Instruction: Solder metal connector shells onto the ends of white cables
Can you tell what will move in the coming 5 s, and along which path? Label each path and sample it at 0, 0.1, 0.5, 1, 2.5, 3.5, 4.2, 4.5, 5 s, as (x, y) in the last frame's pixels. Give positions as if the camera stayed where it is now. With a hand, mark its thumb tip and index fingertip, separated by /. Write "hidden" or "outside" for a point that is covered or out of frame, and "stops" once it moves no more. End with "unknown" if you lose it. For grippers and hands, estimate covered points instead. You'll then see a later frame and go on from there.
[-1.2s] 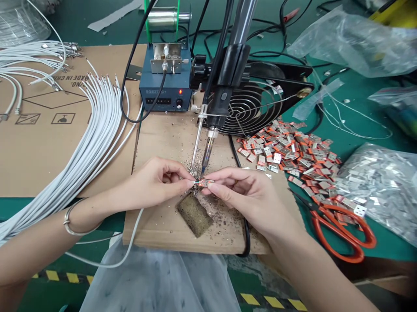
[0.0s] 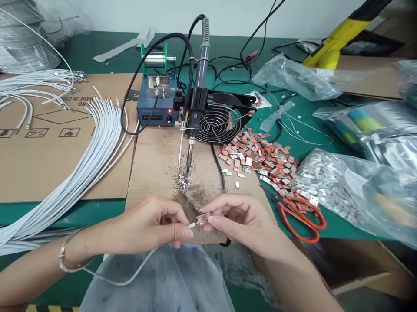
white cable: (147, 259) (143, 268) (140, 276) hidden hidden hidden hidden hidden hidden
metal USB connector with orange insert: (204, 219) (204, 225) (202, 229) hidden hidden hidden hidden hidden hidden
brown cleaning sponge: (186, 206) (186, 206) (186, 206) (186, 206) (202, 189) (199, 191) (191, 211) (184, 211) (184, 211)
white cable: hidden hidden hidden hidden hidden hidden (86, 157) (174, 249) (169, 258)
left hand: (195, 231)/(188, 239) (195, 239)/(188, 246) (191, 243)/(185, 249) (146, 230)/(155, 230) (84, 175)/(83, 170) (80, 175)/(82, 172) (85, 163)/(105, 156) (171, 251)/(183, 269) (175, 262)/(166, 269)
right hand: (204, 221)/(200, 215) (206, 226)/(201, 221) (202, 230)/(198, 222) (250, 215)/(242, 212) (196, 185)/(194, 184) (196, 188)/(193, 187) (188, 210)/(187, 206) (200, 226)/(194, 206) (177, 245)/(179, 252)

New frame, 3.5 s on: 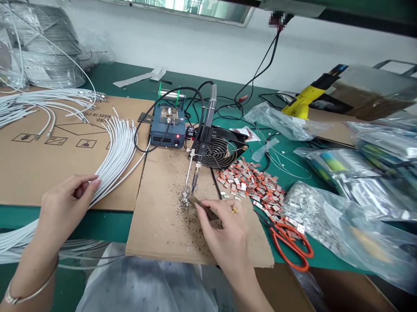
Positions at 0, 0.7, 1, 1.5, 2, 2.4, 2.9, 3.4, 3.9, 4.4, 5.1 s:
brown cleaning sponge: (204, 209) (195, 228) (191, 228) stops
white cable: hidden (117, 168) (186, 259) (179, 269) (173, 262) (177, 265) (178, 282) (173, 254) (185, 260) (187, 264) (185, 257)
left hand: (96, 183)/(95, 180) (118, 173)/(130, 169) (185, 259)/(192, 280) (186, 272)/(173, 283) (174, 255)/(174, 279) (177, 257)/(176, 281) (175, 275)/(166, 300) (178, 255)/(167, 265) (188, 264)/(178, 273) (194, 264)/(184, 280) (186, 259)/(177, 267)
right hand: (201, 206)/(199, 205) (191, 227)/(191, 224) (206, 241)/(203, 220) (189, 255)/(189, 262) (180, 258)/(169, 264) (184, 261)/(172, 262) (180, 275)/(173, 281) (180, 253)/(176, 256) (218, 232)/(218, 250) (187, 264)/(192, 274) (188, 257)/(187, 261)

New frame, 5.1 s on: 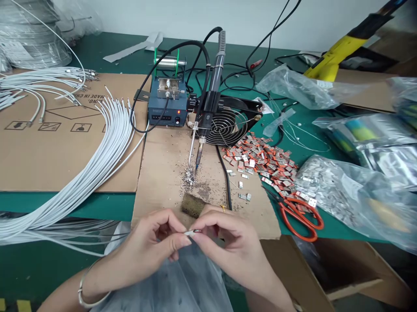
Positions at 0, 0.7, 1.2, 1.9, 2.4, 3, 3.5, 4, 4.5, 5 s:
white cable: (188, 233) (156, 254) (153, 236) (145, 207) (148, 205) stops
metal USB connector with orange insert: hidden hidden (231, 151) (201, 176) stops
left hand: (189, 235)/(181, 242) (155, 252)/(160, 258) (158, 242)/(150, 244) (186, 182)/(188, 183) (189, 178)/(193, 180) stops
right hand: (191, 233)/(190, 237) (239, 167)/(235, 167) (229, 156)/(230, 158) (200, 179)/(201, 177) (197, 175)/(199, 174) stops

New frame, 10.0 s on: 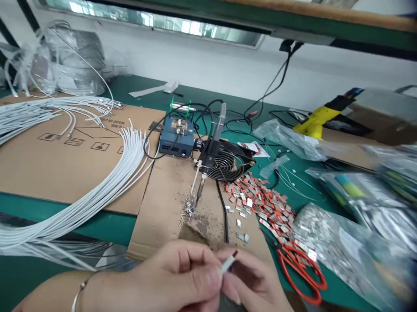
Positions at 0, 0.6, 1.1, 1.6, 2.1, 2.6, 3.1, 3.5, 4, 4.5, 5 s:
white cable: (225, 265) (188, 264) (187, 270) (188, 269) (157, 287) (183, 274) (188, 283) (188, 266) (153, 246) (154, 240) (155, 240)
left hand: (224, 262)/(219, 290) (192, 271)/(187, 281) (188, 267)/(179, 292) (192, 269)/(180, 289) (184, 257)/(181, 281) (180, 268)/(176, 294) (190, 277)/(185, 302) (189, 272)/(190, 282) (164, 243)/(164, 247) (166, 235)/(165, 236) (168, 234)/(166, 235)

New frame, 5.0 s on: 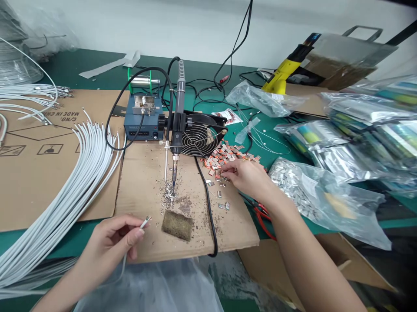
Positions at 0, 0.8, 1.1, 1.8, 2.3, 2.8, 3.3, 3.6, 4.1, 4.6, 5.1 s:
white cable: (132, 243) (118, 230) (120, 230) stops
metal USB connector with orange insert: (220, 172) (178, 193) stops
left hand: (145, 231)/(145, 232) (161, 195)/(164, 195) (164, 197)/(170, 195) (167, 196)/(172, 195) (167, 195)/(171, 195) (167, 195)/(171, 195) (167, 197)/(172, 198) stops
right hand: (225, 170)/(220, 172) (178, 198)/(179, 193) (171, 195)/(173, 190) (173, 193)/(175, 190) (174, 193)/(175, 190) stops

